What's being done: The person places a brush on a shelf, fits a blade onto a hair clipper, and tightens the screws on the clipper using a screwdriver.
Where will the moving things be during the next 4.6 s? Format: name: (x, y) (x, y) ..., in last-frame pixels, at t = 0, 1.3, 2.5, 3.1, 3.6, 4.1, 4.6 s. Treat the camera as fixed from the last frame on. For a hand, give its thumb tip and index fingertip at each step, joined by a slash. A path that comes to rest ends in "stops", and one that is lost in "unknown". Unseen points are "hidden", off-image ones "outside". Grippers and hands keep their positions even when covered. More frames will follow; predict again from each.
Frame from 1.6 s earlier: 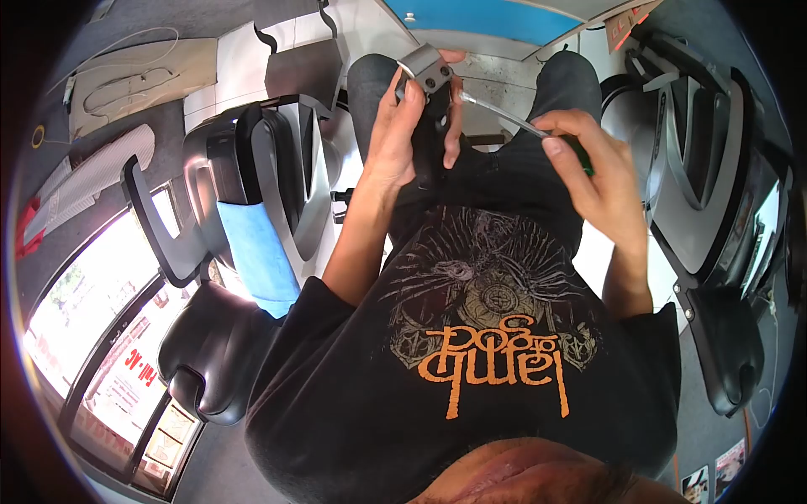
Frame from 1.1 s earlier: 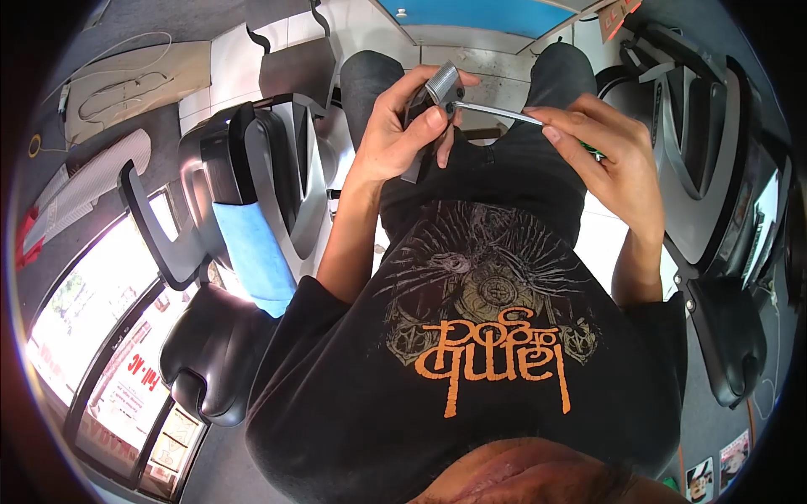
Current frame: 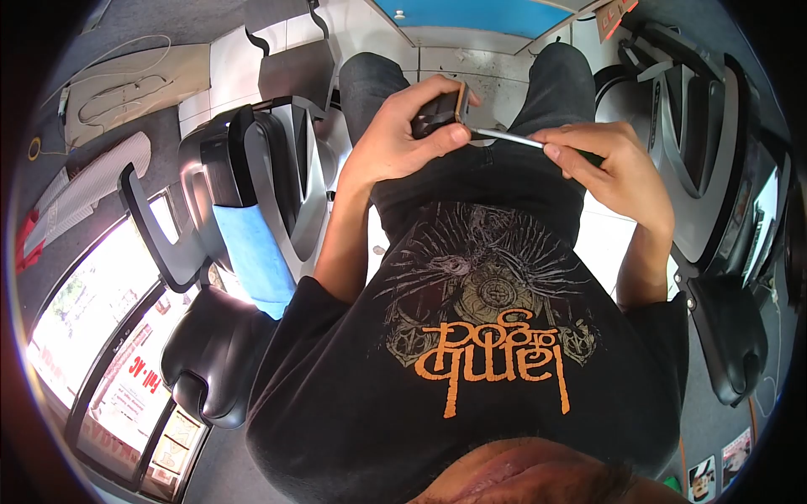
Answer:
black hair clipper: (432, 120) (429, 113) (439, 111) (492, 109) (495, 126) (496, 129) (491, 131)
green-handled screwdriver: (547, 146) (530, 128) (534, 106) (544, 123) (545, 142) (546, 145) (540, 150)
left hand: (471, 135)/(472, 101) (458, 121)/(472, 101) (435, 52)/(456, 62) (410, 32)/(471, 30) (388, 39)/(475, 22) (395, 48)/(476, 27) (399, 50)/(476, 30)
right hand: (551, 154)/(538, 139) (528, 135)/(522, 122) (494, 132)/(521, 128) (517, 141)/(500, 94) (549, 148)/(498, 127) (549, 146)/(496, 120) (536, 160)/(497, 121)

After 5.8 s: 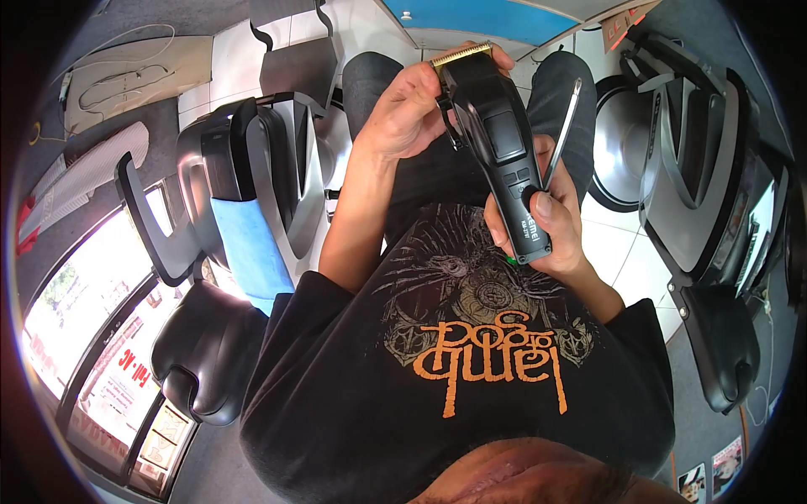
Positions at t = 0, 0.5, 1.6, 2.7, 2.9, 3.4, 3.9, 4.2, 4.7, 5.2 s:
black hair clipper: (501, 149) (520, 120) (520, 181) (518, 184) (519, 184) (533, 186) (534, 188) (533, 184) (516, 179) (509, 176)
green-handled screwdriver: (551, 170) (558, 145) (602, 121) (602, 121) (602, 120) (605, 121) (605, 123) (605, 123) (597, 122) (595, 119)
left hand: (415, 74)/(493, 59) (480, 90)/(490, 19) (491, 88)/(532, 73) (487, 100)/(529, 81) (486, 102)/(525, 81) (513, 150)/(510, 82) (508, 151)/(503, 81) (518, 154)/(520, 88) (511, 130)/(519, 76) (503, 111)/(520, 75)
right hand: (544, 192)/(512, 140) (543, 152)/(521, 102) (573, 99)/(557, 84) (576, 100)/(558, 102) (574, 102)/(558, 104) (573, 107)/(554, 105) (567, 108)/(550, 102) (568, 105)/(548, 94) (560, 107)/(541, 98) (557, 104)/(544, 101)

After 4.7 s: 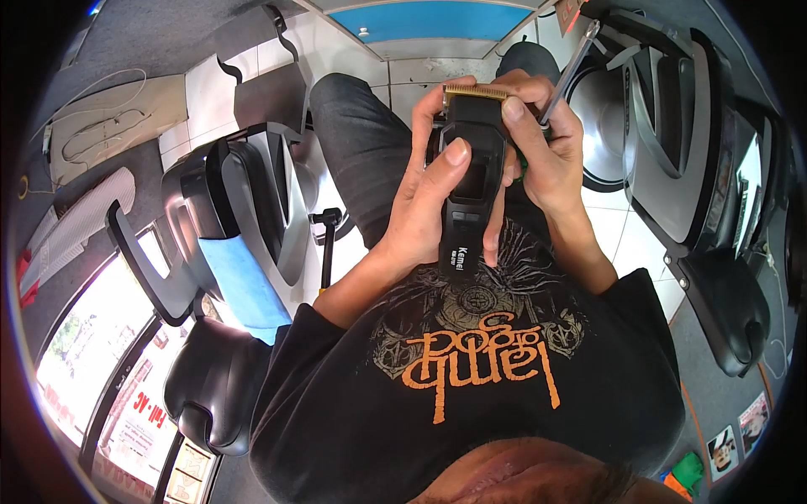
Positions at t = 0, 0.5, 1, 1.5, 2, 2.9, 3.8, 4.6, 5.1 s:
black hair clipper: (472, 184) (464, 182) (464, 186) (464, 185) (406, 174) (381, 206) (401, 218) (386, 193) (382, 186)
green-handled screwdriver: (549, 111) (546, 108) (546, 107) (551, 111) (536, 94) (504, 121) (519, 160) (510, 147) (509, 137)
left hand: (453, 138)/(463, 79) (442, 120)/(464, 78) (440, 111)/(472, 82) (438, 107)/(473, 80) (356, 130)/(432, 77) (331, 200)/(388, 136) (365, 200)/(425, 171) (339, 184)/(394, 133) (334, 169)/(392, 123)
right hand: (507, 103)/(488, 97) (504, 100)/(491, 99) (507, 94)/(498, 98) (508, 95)/(499, 97) (540, 103)/(532, 88) (519, 140)/(514, 118) (527, 164)/(526, 155) (522, 158)/(516, 139) (520, 150)/(511, 130)

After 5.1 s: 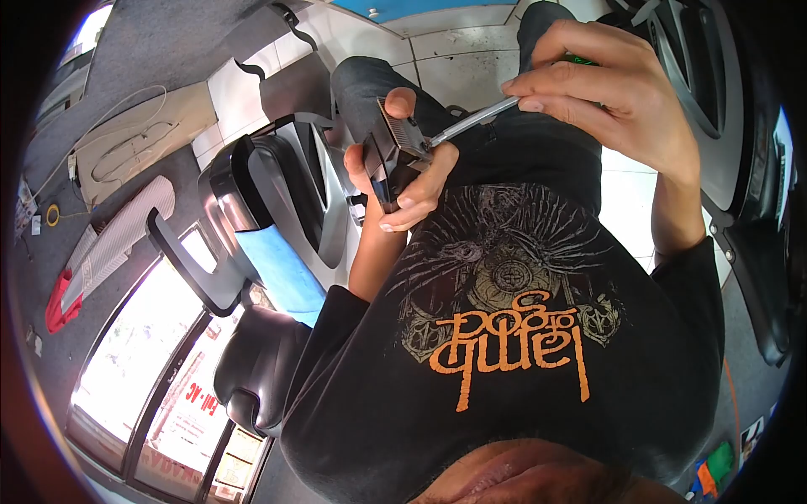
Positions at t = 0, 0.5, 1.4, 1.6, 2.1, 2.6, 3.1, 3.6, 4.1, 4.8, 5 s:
black hair clipper: (388, 164) (390, 160) (389, 110) (403, 102) (446, 80) (465, 94) (467, 97) (470, 107) (468, 109) stops
green-handled screwdriver: (520, 97) (520, 92) (545, 48) (520, 60) (494, 92) (515, 92) (516, 95) (518, 103) (511, 102) (512, 99) (502, 88)
left hand: (339, 153)/(387, 99) (346, 150)/(388, 94) (335, 64)/(372, 24) (354, 55)/(379, 21) (361, 60)/(406, 22) (365, 48)/(445, 18) (366, 47)/(445, 25) (367, 54)/(449, 43) (377, 54)/(441, 43) (366, 52)/(439, 28) (361, 59)/(434, 33)
right hand: (534, 110)/(519, 89) (534, 105)/(517, 78) (507, 49)/(536, 64) (481, 60)/(487, 75) (453, 113)/(447, 75) (474, 114)/(464, 90) (473, 122)/(458, 89) (467, 130)/(453, 96) (456, 128)/(449, 115) (466, 103)/(450, 97) (478, 83)/(448, 88)

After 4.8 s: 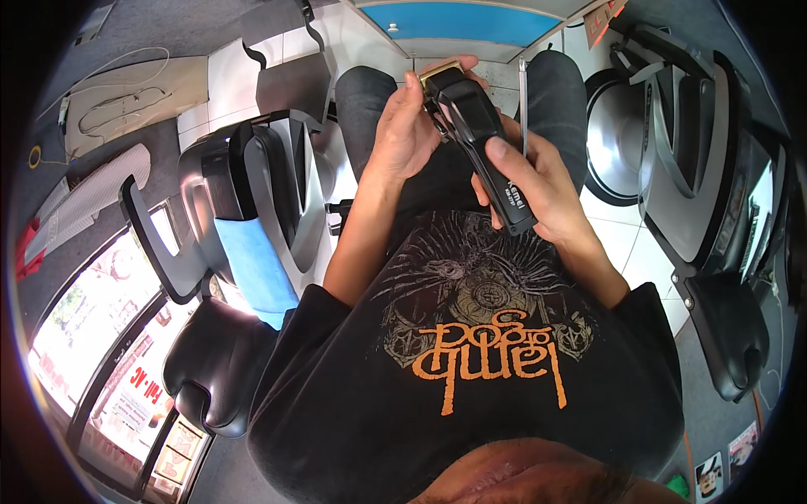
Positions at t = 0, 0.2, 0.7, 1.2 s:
green-handled screwdriver: (525, 144) (516, 131) (518, 142) (524, 126)
left hand: (404, 70)/(471, 63) (400, 75)/(466, 67) (401, 87)/(471, 93) (458, 126)/(461, 47)
right hand: (487, 140)/(467, 129) (500, 123)/(465, 121) (494, 132)/(460, 134) (508, 114)/(479, 140)

